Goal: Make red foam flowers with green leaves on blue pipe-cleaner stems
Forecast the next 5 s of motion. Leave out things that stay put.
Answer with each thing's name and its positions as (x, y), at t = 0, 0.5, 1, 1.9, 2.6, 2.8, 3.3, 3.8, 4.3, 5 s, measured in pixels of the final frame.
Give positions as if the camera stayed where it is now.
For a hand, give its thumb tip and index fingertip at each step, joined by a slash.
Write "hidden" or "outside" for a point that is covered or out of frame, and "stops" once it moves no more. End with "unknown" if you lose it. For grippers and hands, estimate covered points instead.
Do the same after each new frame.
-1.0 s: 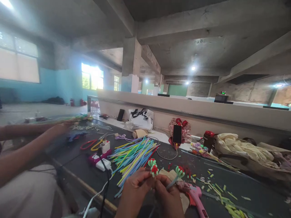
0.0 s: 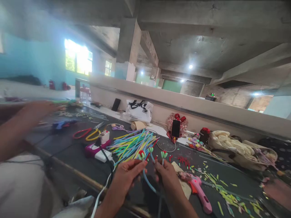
red flower with green leaves on blue stem: (142, 156) (145, 156) (146, 154) (151, 159) (162, 164) (163, 163) (159, 161) (163, 161) (160, 162) (155, 162)
red flower with green leaves on blue stem: (151, 150) hidden hidden hidden (147, 159) stops
red flower with green leaves on blue stem: (164, 155) (155, 156) (156, 152) hidden (178, 163) (178, 163) (176, 163) (176, 162) (164, 161) (167, 161)
left hand: (146, 164)/(147, 170) (148, 163)/(149, 169) (149, 159)/(149, 164) (153, 164)/(153, 168) (163, 174)/(162, 181) (164, 172)/(164, 179) (163, 174)/(160, 181) (162, 174)/(164, 177) (164, 178)/(161, 175) (162, 175)/(159, 177)

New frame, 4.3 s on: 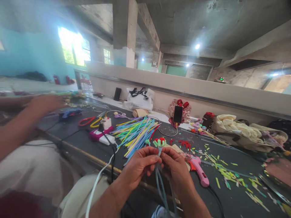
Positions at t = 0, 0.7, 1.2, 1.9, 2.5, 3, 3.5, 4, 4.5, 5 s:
red flower with green leaves on blue stem: (157, 143) (152, 143) (156, 139) (151, 141) (152, 139) (149, 138) (146, 138) (145, 139) (144, 138) (148, 141)
red flower with green leaves on blue stem: (162, 142) (164, 142) (167, 137) (170, 140) (170, 138) (167, 139) (164, 135) (162, 133) (161, 134) (165, 142)
left hand: (160, 157)/(158, 154) (159, 154)/(157, 156) (161, 156)/(159, 158) (157, 152)/(158, 148) (155, 149)/(156, 146) (152, 148)/(153, 148) (151, 147)/(150, 149) (151, 148)/(149, 148) (150, 146)/(148, 148) (151, 148)/(149, 153)
right hand: (161, 152)/(160, 154) (160, 154)/(158, 156) (163, 148)/(163, 154) (157, 152)/(157, 158) (156, 149)/(157, 154) (154, 148)/(155, 154) (153, 147)/(153, 151) (151, 149)/(151, 152) (150, 149)/(150, 151) (162, 159)/(157, 161)

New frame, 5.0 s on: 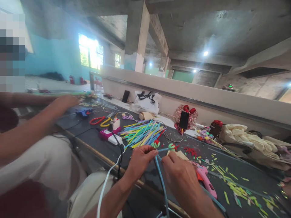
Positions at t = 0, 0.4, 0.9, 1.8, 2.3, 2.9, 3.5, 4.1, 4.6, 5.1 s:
red flower with green leaves on blue stem: (156, 144) (162, 149) (171, 157) (163, 143) (161, 141) (161, 142) (167, 153) (162, 147) (158, 143) (160, 143)
red flower with green leaves on blue stem: (172, 147) (179, 158) (189, 177) (177, 147) (170, 142) (171, 141) (171, 145) (169, 141) (167, 140) (172, 141)
left hand: (158, 151)/(156, 157) (164, 161)/(168, 166) (168, 164)/(167, 170) (161, 149)/(160, 151) (157, 147)/(157, 148) (157, 149)/(155, 148) (164, 160)/(160, 164) (159, 154)/(157, 158) (157, 150)/(156, 151) (160, 151)/(159, 152)
right hand: (168, 164)/(164, 166) (174, 154)/(170, 161) (172, 156)/(173, 157) (165, 160)/(165, 168) (161, 158)/(159, 165) (159, 150)/(160, 152) (160, 151)/(160, 155) (167, 161)/(163, 166) (162, 147)/(163, 149) (161, 149)/(162, 156)

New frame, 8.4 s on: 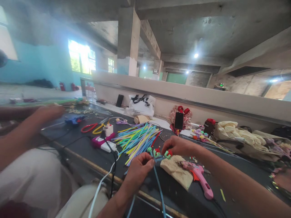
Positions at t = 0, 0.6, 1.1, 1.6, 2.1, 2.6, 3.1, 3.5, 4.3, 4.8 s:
red flower with green leaves on blue stem: (157, 153) (150, 148) (141, 144) (140, 144) (139, 145) (139, 147) (141, 147) (140, 146) (146, 149) (146, 151)
red flower with green leaves on blue stem: (168, 154) (160, 145) (153, 139) (154, 137) (151, 137) (154, 139) (154, 141) (152, 138) (158, 148) (160, 148)
left hand: (155, 161)/(152, 165) (148, 156)/(147, 160) (144, 150)/(143, 153) (143, 148)/(142, 151) (143, 152)/(142, 153) (145, 153)/(144, 154) (144, 153)/(144, 153) (143, 152)/(144, 152) (147, 157)/(145, 158) (148, 157)/(146, 159)
right hand: (168, 154)/(161, 158) (160, 154)/(156, 157) (147, 160)/(141, 162) (141, 151)/(145, 156) (144, 156)/(147, 158) (145, 155)/(149, 157) (144, 159)/(147, 160) (144, 156)/(146, 154) (151, 159)/(149, 158) (150, 161)/(150, 161)

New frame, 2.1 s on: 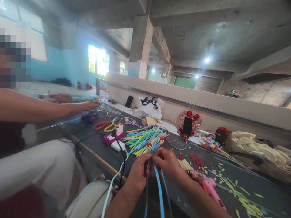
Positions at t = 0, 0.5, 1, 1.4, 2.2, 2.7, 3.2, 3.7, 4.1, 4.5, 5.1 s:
red flower with green leaves on blue stem: (149, 147) (149, 149) (151, 149) (150, 149) (155, 153) (155, 154) (155, 154) (157, 152) (156, 154) (158, 159) (156, 155)
red flower with green leaves on blue stem: (161, 140) (165, 143) (164, 145) (162, 141) (168, 152) (170, 153) (168, 153) (175, 151) (173, 152) (170, 155) (172, 156)
left hand: (153, 155)/(152, 156) (155, 156)/(154, 157) (154, 156)/(153, 157) (153, 155)/(153, 155) (156, 160)/(155, 161) (158, 161)/(156, 162) (158, 161)/(157, 162) (159, 160)/(160, 164) (160, 162)/(159, 164) (161, 167)/(159, 171) (161, 164)/(159, 168)
right hand: (154, 159)/(156, 161) (155, 158)/(159, 160) (154, 162)/(157, 164) (154, 159)/(156, 157) (160, 163)/(158, 162) (159, 165)/(159, 165) (160, 163)/(159, 164) (162, 158)/(161, 161) (161, 163)/(160, 166) (161, 169)/(161, 174) (160, 166)/(162, 170)

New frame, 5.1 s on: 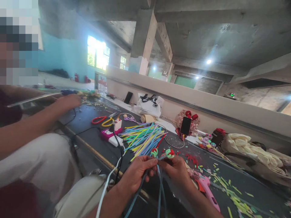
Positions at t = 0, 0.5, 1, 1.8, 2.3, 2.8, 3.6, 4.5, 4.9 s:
red flower with green leaves on blue stem: (154, 153) (154, 151) (153, 151) (153, 151) (153, 156) (158, 169) (147, 151) (151, 158) (158, 171)
red flower with green leaves on blue stem: (170, 154) (168, 153) (167, 153) (167, 154) (169, 164) (173, 189) (162, 163) hidden hidden
left hand: (159, 161)/(156, 165) (154, 159)/(152, 163) (153, 159)/(150, 162) (153, 160)/(150, 163) (153, 166)/(149, 169) (155, 180)/(153, 182) (150, 159)/(148, 161) (157, 166)/(154, 169) (159, 182)/(155, 189)
right hand: (158, 163)/(159, 167) (165, 164)/(163, 169) (174, 173)/(173, 174) (160, 191)/(165, 192) (154, 176)/(154, 185) (161, 177)/(161, 181) (162, 176)/(158, 180) (164, 169)/(160, 175) (166, 177)/(164, 181)

